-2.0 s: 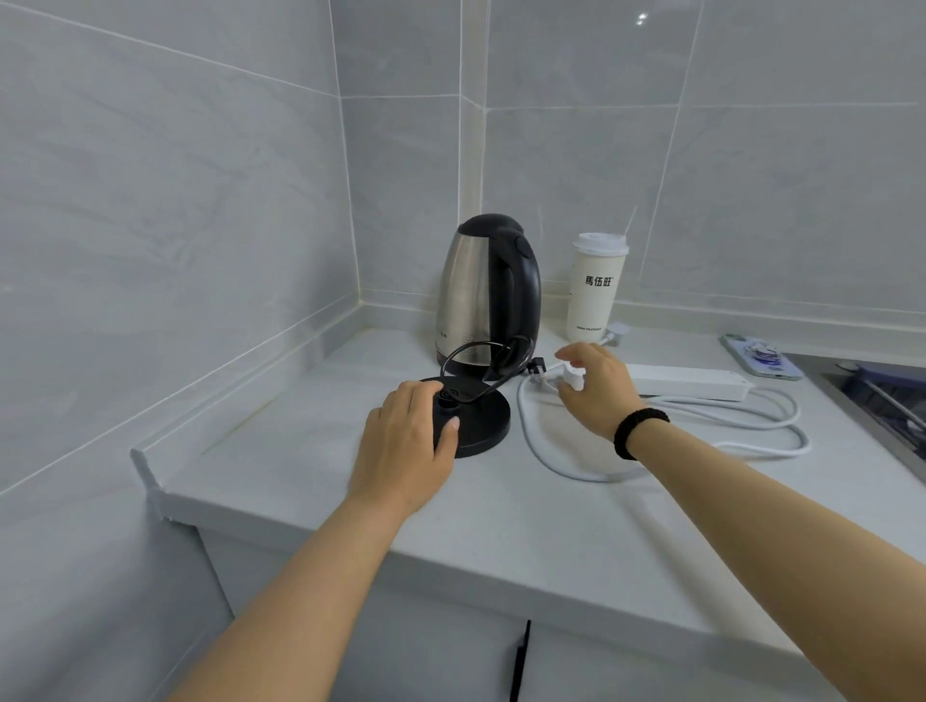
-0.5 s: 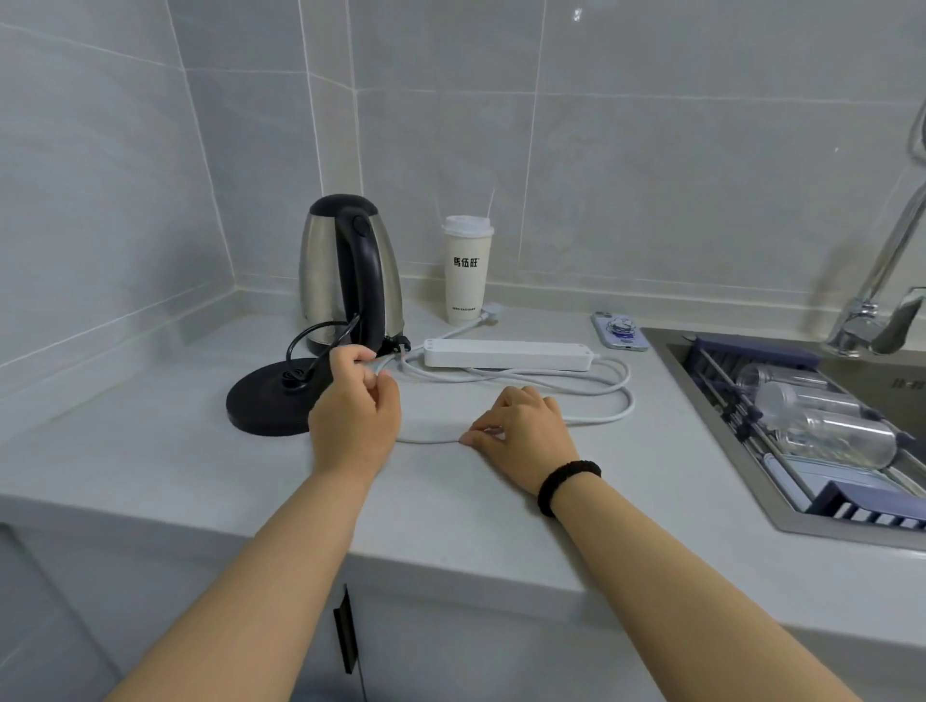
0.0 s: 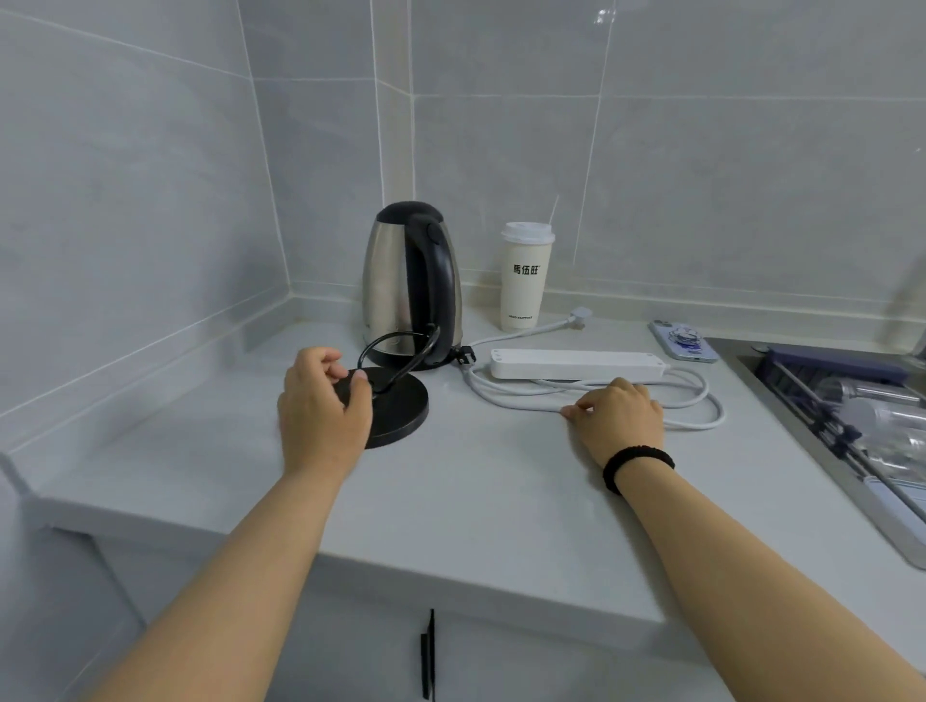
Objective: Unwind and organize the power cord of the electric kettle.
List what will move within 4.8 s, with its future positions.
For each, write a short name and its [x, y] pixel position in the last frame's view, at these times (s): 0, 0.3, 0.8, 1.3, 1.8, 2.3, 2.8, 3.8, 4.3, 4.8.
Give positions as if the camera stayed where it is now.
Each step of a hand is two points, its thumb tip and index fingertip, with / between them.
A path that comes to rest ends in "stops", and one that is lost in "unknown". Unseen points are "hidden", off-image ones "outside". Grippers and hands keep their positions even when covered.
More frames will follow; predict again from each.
round black kettle base with cord: [376, 405] [376, 405] [370, 409] [364, 408] [369, 412] [366, 408] [364, 407] [362, 404] [341, 397] [348, 408]
white power strip with cord: [576, 365] [534, 350] stops
left hand: [358, 375]/[338, 360] [358, 359]/[349, 346] [373, 384]/[349, 347] [401, 316]/[404, 314] [414, 322]/[411, 334] [398, 307]/[397, 323] [400, 308]/[404, 300] [372, 301]/[376, 306] [401, 311]/[395, 313] [460, 345]/[452, 326]
right hand: [570, 397]/[579, 403] [539, 394]/[544, 380] [441, 339]/[448, 317] [458, 333]/[444, 332] [472, 339]/[469, 347] [456, 322]/[451, 341] [460, 305]/[433, 320] [442, 302]/[423, 309] [499, 294]/[467, 314] [462, 308]/[468, 322]

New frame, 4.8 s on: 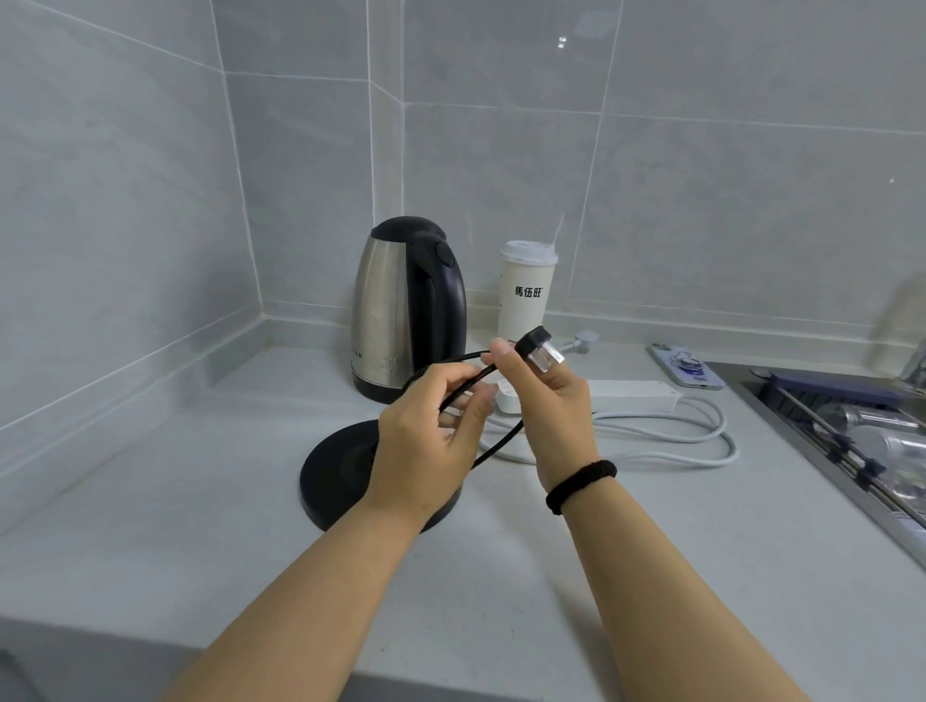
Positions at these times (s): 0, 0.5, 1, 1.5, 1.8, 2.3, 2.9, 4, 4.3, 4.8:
round black kettle base with cord: [362, 475] [382, 496] [389, 501] [397, 510] [414, 522] [423, 529] [425, 532] [412, 529] [407, 509] [405, 534]
left hand: [489, 387]/[478, 365] [449, 377]/[440, 354] [402, 415]/[397, 385] [418, 431]/[412, 399] [442, 439]/[447, 413] [481, 439]/[489, 423] [475, 414]/[469, 434] [466, 401]/[469, 409] [433, 368]/[437, 369] [456, 383]/[464, 380]
right hand: [490, 344]/[489, 357] [579, 356]/[553, 344] [638, 363]/[601, 357] [639, 348]/[579, 356] [578, 359]/[554, 366] [565, 349]/[521, 384] [556, 366]/[541, 386] [559, 354]/[551, 381] [576, 341]/[563, 366] [589, 337]/[555, 405]

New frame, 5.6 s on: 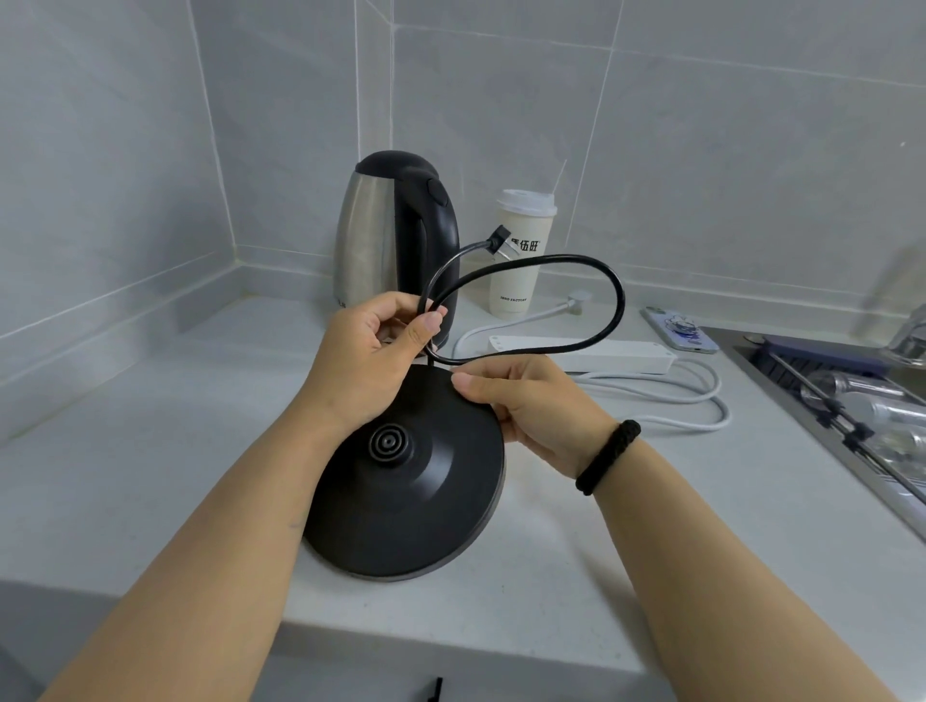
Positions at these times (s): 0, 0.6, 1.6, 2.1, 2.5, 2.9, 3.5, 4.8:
round black kettle base with cord: [402, 472] [520, 484] [522, 525] [512, 528] [511, 527] [513, 531] [530, 536] [540, 511]
left hand: [437, 314]/[445, 304] [445, 350]/[444, 346] [463, 408]/[451, 384] [463, 418]/[424, 371] [433, 365]/[420, 374] [427, 353]/[426, 368] [475, 382]/[456, 373] [508, 537]/[450, 394]
right hand: [454, 380]/[437, 387] [496, 389]/[489, 386] [469, 373]/[466, 344] [415, 406]/[410, 386] [468, 380]/[470, 400] [482, 356]/[481, 369] [569, 312]/[544, 320] [718, 464]/[722, 462]

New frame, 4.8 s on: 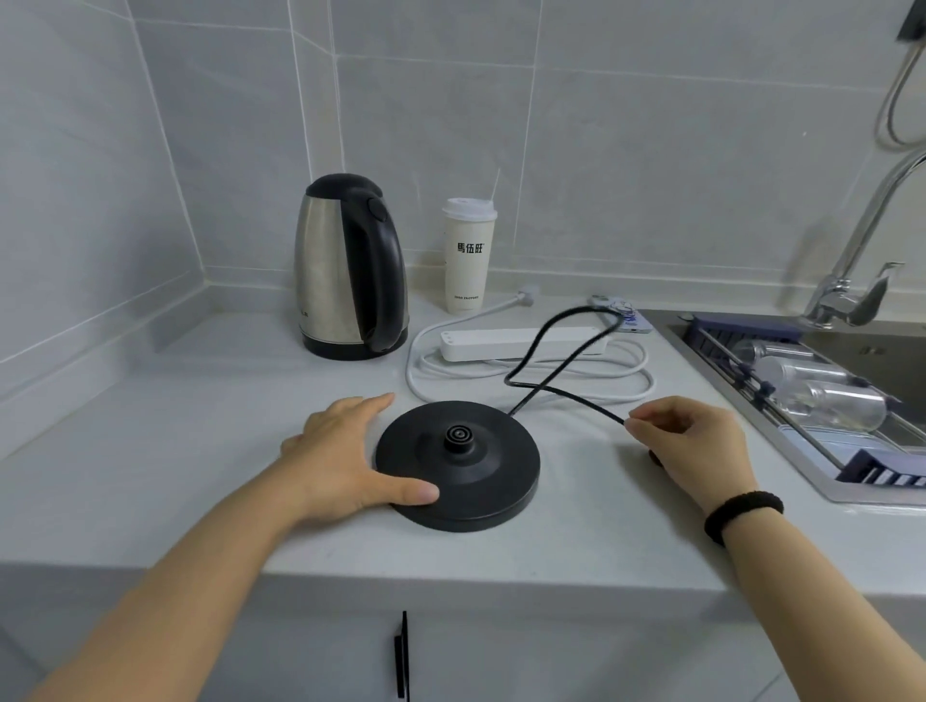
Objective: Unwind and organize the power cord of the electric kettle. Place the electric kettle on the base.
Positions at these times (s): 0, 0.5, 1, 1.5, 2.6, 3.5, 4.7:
round black kettle base with cord: [457, 463] [464, 478] [464, 478] [464, 478] [464, 478] [464, 478] [458, 490]
steel electric kettle with black handle: [352, 266] [352, 266] [349, 263] [361, 265] [445, 350] [464, 350] [420, 345]
left hand: [444, 492]/[398, 384] [423, 370]/[375, 313] [420, 290]/[384, 278] [426, 301]/[407, 278] [528, 435]/[507, 415] [538, 452]/[526, 429] [489, 428]/[478, 401]
right hand: [629, 423]/[630, 421] [624, 429]/[616, 434] [652, 398]/[638, 399] [672, 384]/[658, 381] [614, 335]/[612, 319] [595, 438]/[583, 450] [508, 354]/[474, 378]

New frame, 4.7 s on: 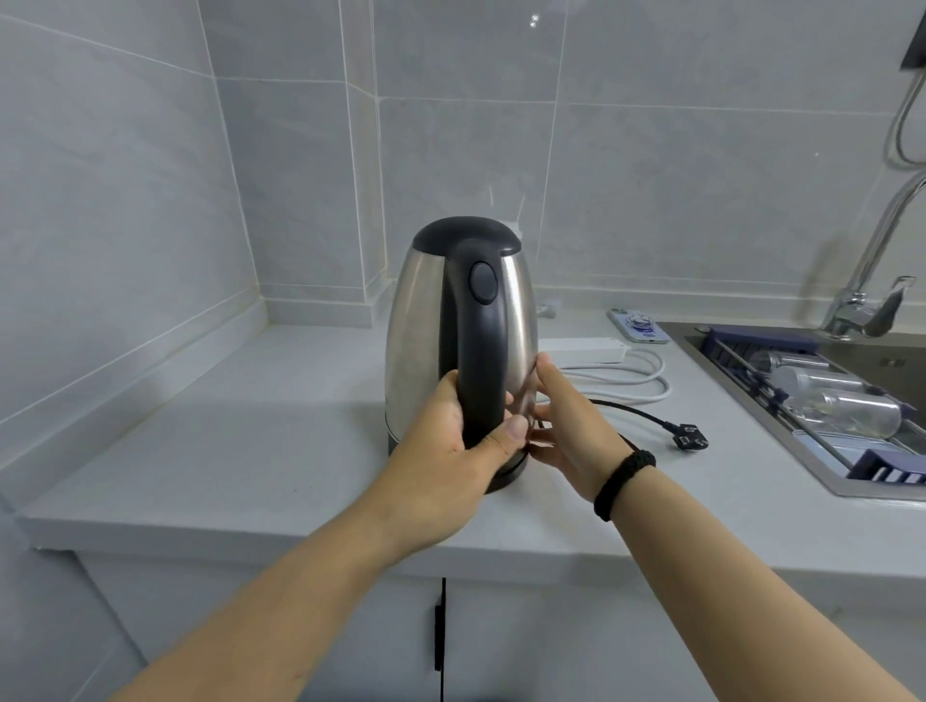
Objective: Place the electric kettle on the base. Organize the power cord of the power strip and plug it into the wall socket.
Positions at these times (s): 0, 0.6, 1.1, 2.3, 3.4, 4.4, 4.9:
round black kettle base with cord: [492, 476] [397, 430] [376, 406] [377, 403] [377, 403] [377, 403] [392, 400]
steel electric kettle with black handle: [462, 347] [378, 319] [351, 305] [345, 304] [345, 304] [345, 304] [363, 301]
white power strip with cord: [572, 350] [572, 350] [572, 350] [525, 334] [549, 307] [566, 407] [540, 421]
left hand: [524, 411]/[515, 389] [363, 356]/[343, 330] [342, 339]/[312, 315] [526, 370]/[528, 339] [484, 369]/[483, 354] [370, 375]/[294, 351] [382, 382]/[322, 348]
right hand: [536, 356]/[505, 379] [433, 356]/[414, 371] [411, 354]/[403, 370] [553, 384]/[523, 338] [561, 345]/[563, 321] [560, 376]/[543, 358] [552, 397]/[524, 387]

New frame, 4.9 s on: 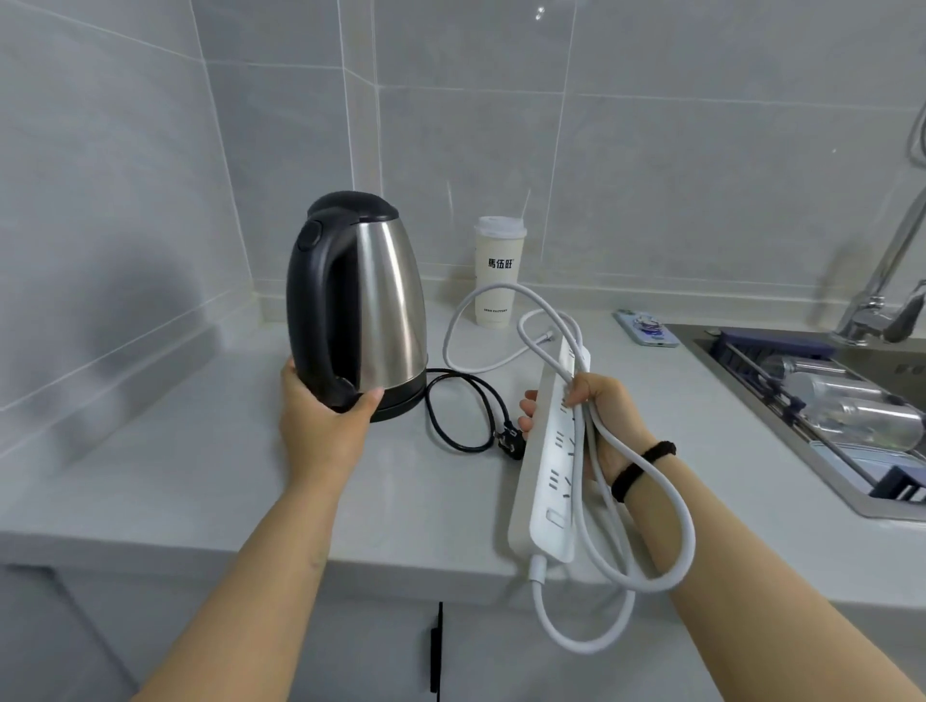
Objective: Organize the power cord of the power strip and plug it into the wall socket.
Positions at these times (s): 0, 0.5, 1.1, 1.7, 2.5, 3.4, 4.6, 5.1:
round black kettle base with cord: [388, 408] [403, 391] [420, 367] stops
steel electric kettle with black handle: [359, 301] [387, 291] [412, 277] stops
white power strip with cord: [551, 447] [540, 434] [529, 427] [534, 419] [496, 398] [489, 402] [547, 402] [629, 340]
left hand: [377, 388]/[314, 351] [388, 365]/[348, 338] [412, 346]/[372, 317] [535, 423]/[524, 393] [525, 450]/[511, 401] [478, 449]/[496, 371] [481, 335]/[490, 314] [612, 538]/[555, 456]
right hand: [559, 407]/[528, 395] [547, 397]/[521, 389] [540, 387]/[505, 386] [552, 387]/[530, 374] [615, 409]/[602, 408] [533, 414]/[516, 333] [514, 352]/[493, 350] [575, 295]/[587, 309]

